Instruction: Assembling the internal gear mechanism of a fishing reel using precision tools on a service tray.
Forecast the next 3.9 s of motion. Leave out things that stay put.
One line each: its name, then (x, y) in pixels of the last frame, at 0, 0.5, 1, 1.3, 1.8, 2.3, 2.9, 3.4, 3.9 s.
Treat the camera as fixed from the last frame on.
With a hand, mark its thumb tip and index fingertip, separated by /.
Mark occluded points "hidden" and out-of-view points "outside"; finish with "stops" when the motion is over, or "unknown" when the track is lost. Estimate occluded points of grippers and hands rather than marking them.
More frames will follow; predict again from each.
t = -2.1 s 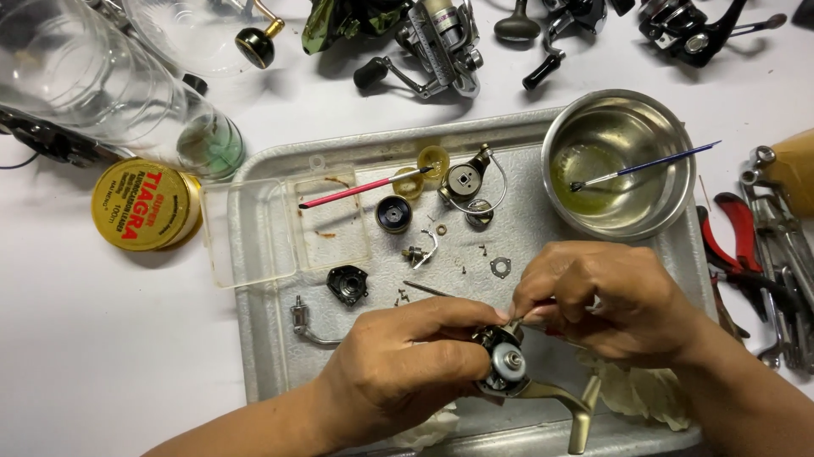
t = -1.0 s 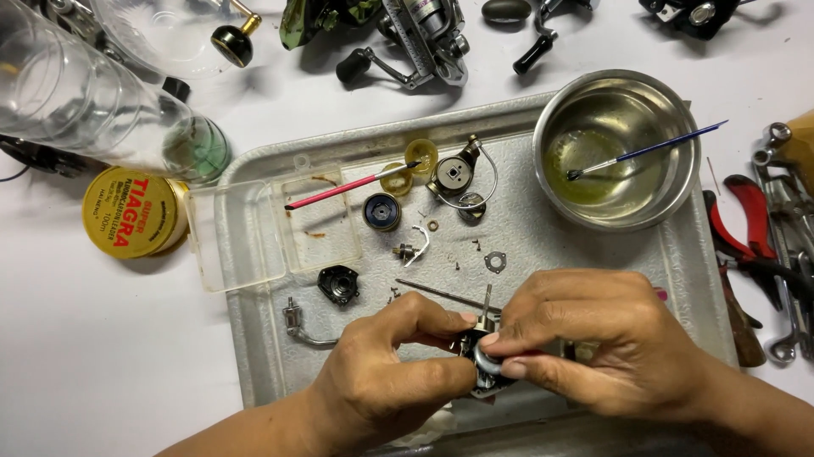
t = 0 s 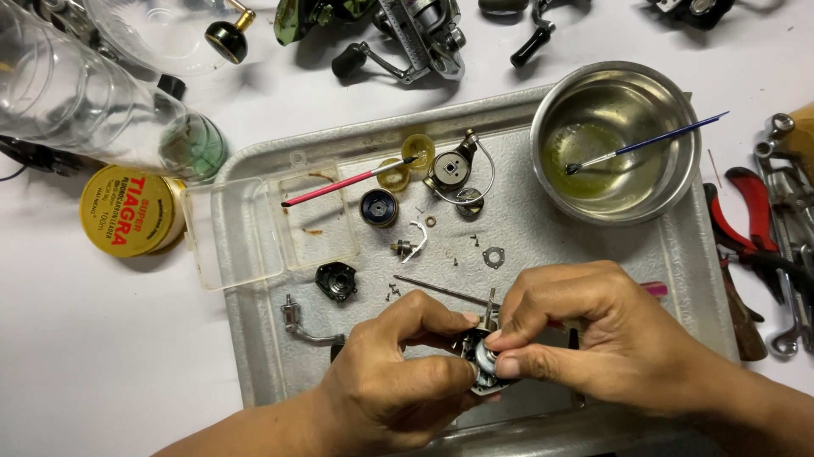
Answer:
open fishing reel body with silver gear and gold foot: (485, 361) (481, 357) (486, 359) (486, 360) (488, 364) (491, 366) (486, 344) stops
left hand: (490, 398)/(477, 377) (483, 389)/(480, 368) (487, 375)/(485, 369) (485, 371)/(481, 372) (486, 373)/(478, 374) (487, 370)/(469, 375) (470, 363)/(483, 341) (485, 376)/(468, 336) (486, 370)/(469, 347)
right hand: (493, 372)/(499, 358) (490, 369)/(516, 363) (494, 356)/(527, 352) (486, 356)/(476, 318) (489, 364)/(488, 336) (491, 367)/(495, 336) (503, 341)/(499, 313) (518, 363)/(507, 321) (516, 353)/(502, 330)

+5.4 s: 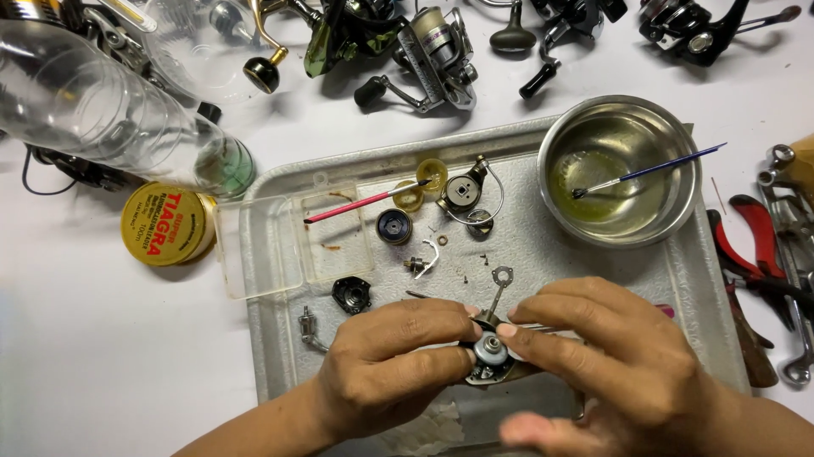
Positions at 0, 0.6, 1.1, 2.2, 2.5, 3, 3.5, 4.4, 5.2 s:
open fishing reel body with silver gear and gold foot: (490, 352) (497, 376) (494, 366) (487, 357) (487, 354) (485, 356) (481, 356) (477, 328) (473, 335)
left hand: (463, 366)/(467, 360) (467, 387)/(475, 373) (466, 380)/(467, 364) (465, 373)/(459, 358) (463, 369)/(458, 359) (469, 365)/(452, 349) (467, 370)/(445, 347) (447, 343)/(443, 309) (445, 353)/(432, 317)
right hand: (496, 434)/(510, 333) (525, 331)/(516, 323) (520, 324)/(513, 324) (518, 325)/(510, 321) (514, 324)/(510, 316) (514, 329)/(512, 319) (517, 335)/(514, 324) (518, 310)/(514, 303) (513, 319)/(509, 309)

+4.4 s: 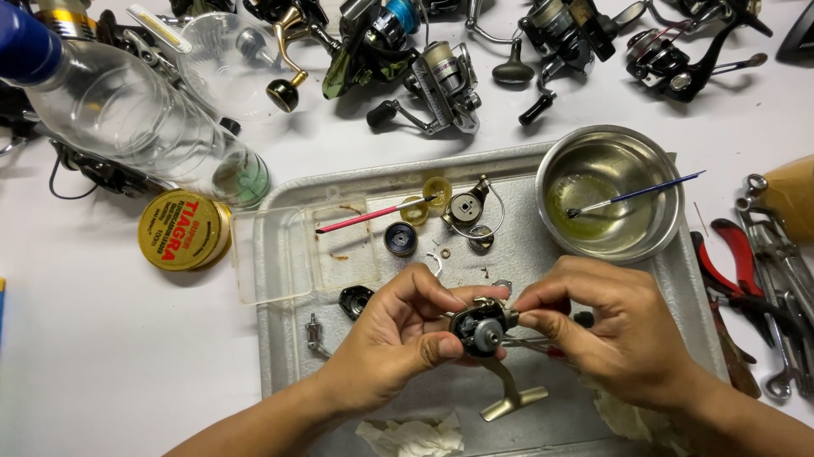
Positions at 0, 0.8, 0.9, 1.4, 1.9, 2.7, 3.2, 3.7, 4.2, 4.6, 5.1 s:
open fishing reel body with silver gear and gold foot: (482, 331) (478, 338) (480, 339) (478, 338) (476, 324) (471, 320) (477, 329) (467, 316) (468, 316) (456, 316) (458, 322)
left hand: (456, 343)/(451, 313) (454, 351)/(441, 320) (454, 354)/(441, 325) (452, 349)/(445, 321) (459, 339)/(442, 312) (445, 329)/(444, 308) (449, 336)/(443, 317) (438, 319)/(443, 301) (440, 316)/(442, 302) (474, 346)/(447, 301) (473, 352)/(447, 306)
right hand: (520, 317)/(515, 310) (514, 325)/(511, 315) (518, 321)/(511, 314) (514, 332)/(506, 330) (519, 326)/(511, 291) (541, 306)/(530, 287) (524, 328)/(534, 348) (516, 323)/(515, 316) (512, 325)/(515, 315) (501, 330)/(508, 320) (502, 332)/(506, 321)

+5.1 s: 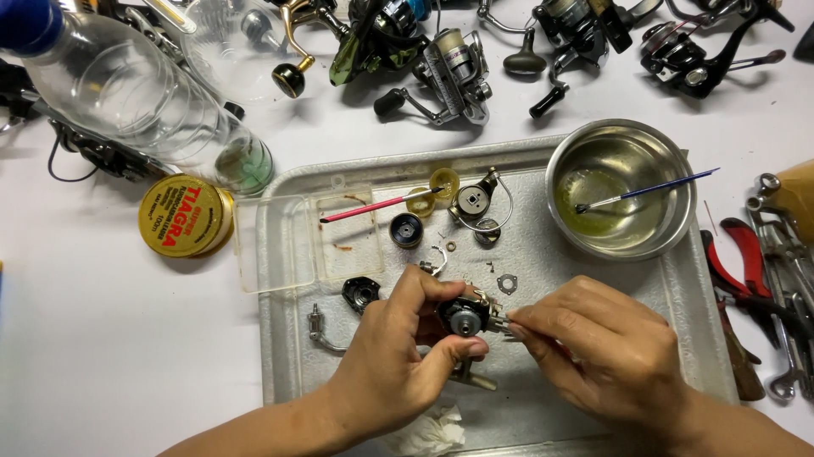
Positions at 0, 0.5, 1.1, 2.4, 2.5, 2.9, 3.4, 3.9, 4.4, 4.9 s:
open fishing reel body with silver gear and gold foot: (466, 317) (474, 311) (473, 303) (476, 308) (476, 309) (475, 314) (461, 319) (469, 327) (466, 325) (452, 298)
left hand: (479, 348)/(454, 300) (471, 347)/(466, 288) (470, 331)/(471, 277) (451, 316)/(473, 276) (453, 318)/(474, 275) (452, 311)/(468, 291) (447, 310)/(454, 299) (457, 334)/(452, 321) (453, 324)/(447, 316) (437, 293)/(437, 291)
right hand: (510, 329)/(515, 317) (519, 320)/(517, 321) (511, 321)/(518, 326) (515, 324)/(517, 334) (516, 320)/(523, 330) (512, 318)/(519, 324) (512, 316)/(512, 299) (479, 344)/(485, 330) (475, 340)/(472, 324) (457, 359)/(462, 304)

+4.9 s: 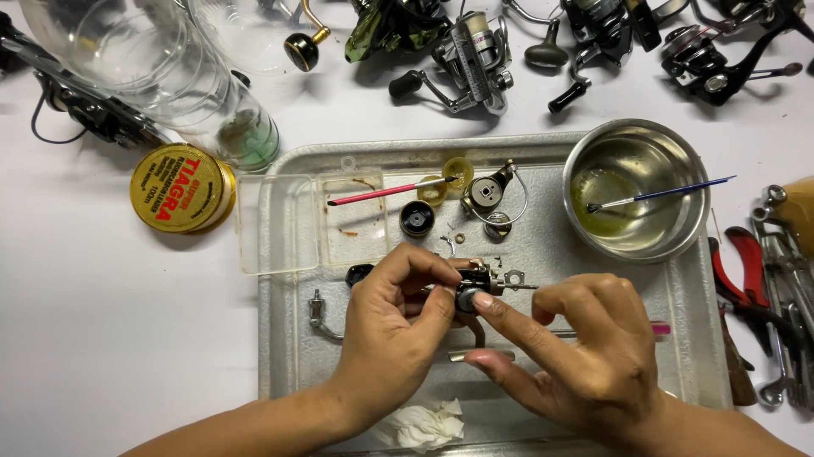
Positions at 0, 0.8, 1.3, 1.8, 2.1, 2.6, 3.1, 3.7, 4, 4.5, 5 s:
open fishing reel body with silver gear and gold foot: (471, 292) (509, 309) (516, 324) (522, 336) (528, 347) (532, 350) (531, 351) (536, 354) (533, 353) (524, 335) (533, 358)
left hand: (454, 287)/(456, 284) (490, 322)/(494, 305) (478, 318)/(499, 319) (504, 350)/(509, 344) (502, 359)/(509, 350) (503, 362)/(514, 354) (506, 363)/(506, 357) (510, 370)/(514, 364) (516, 365)/(518, 368) (511, 352)/(514, 345) (523, 383)/(525, 368)
right hand: (473, 355)/(482, 298) (509, 349)/(524, 307) (535, 365)/(532, 323) (534, 344)/(526, 319) (543, 355)/(526, 332) (549, 359)/(524, 337) (558, 361)/(530, 336) (551, 367)/(538, 335) (549, 366)/(537, 337) (535, 348)/(528, 315) (538, 380)/(540, 330)

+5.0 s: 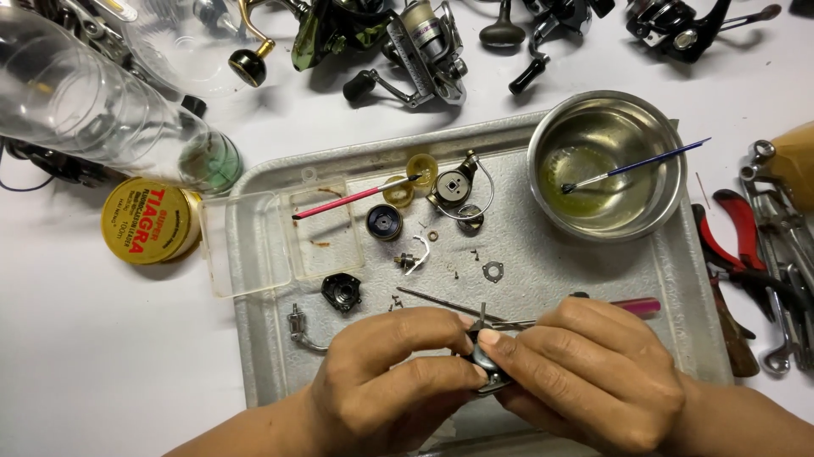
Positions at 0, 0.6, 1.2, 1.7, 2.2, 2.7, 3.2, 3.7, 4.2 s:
open fishing reel body with silver gear and gold foot: (486, 362) (487, 380) (484, 359) (484, 367) (488, 384) (489, 399) (494, 403) (481, 331) (473, 318)
left hand: (471, 390)/(478, 373) (459, 401)/(474, 386) (451, 380)/(470, 368) (460, 384)/(459, 370) (476, 399)/(465, 403) (475, 413)/(476, 412) (482, 437)/(473, 426) (450, 340)/(457, 332) (460, 313)/(454, 304)
right hand: (496, 382)/(495, 331) (494, 376)/(491, 343) (499, 377)/(495, 329) (502, 388)/(502, 349) (507, 412)/(510, 365) (513, 420)/(512, 378) (515, 432)/(522, 390) (490, 357)/(495, 312) (476, 348)/(471, 307)

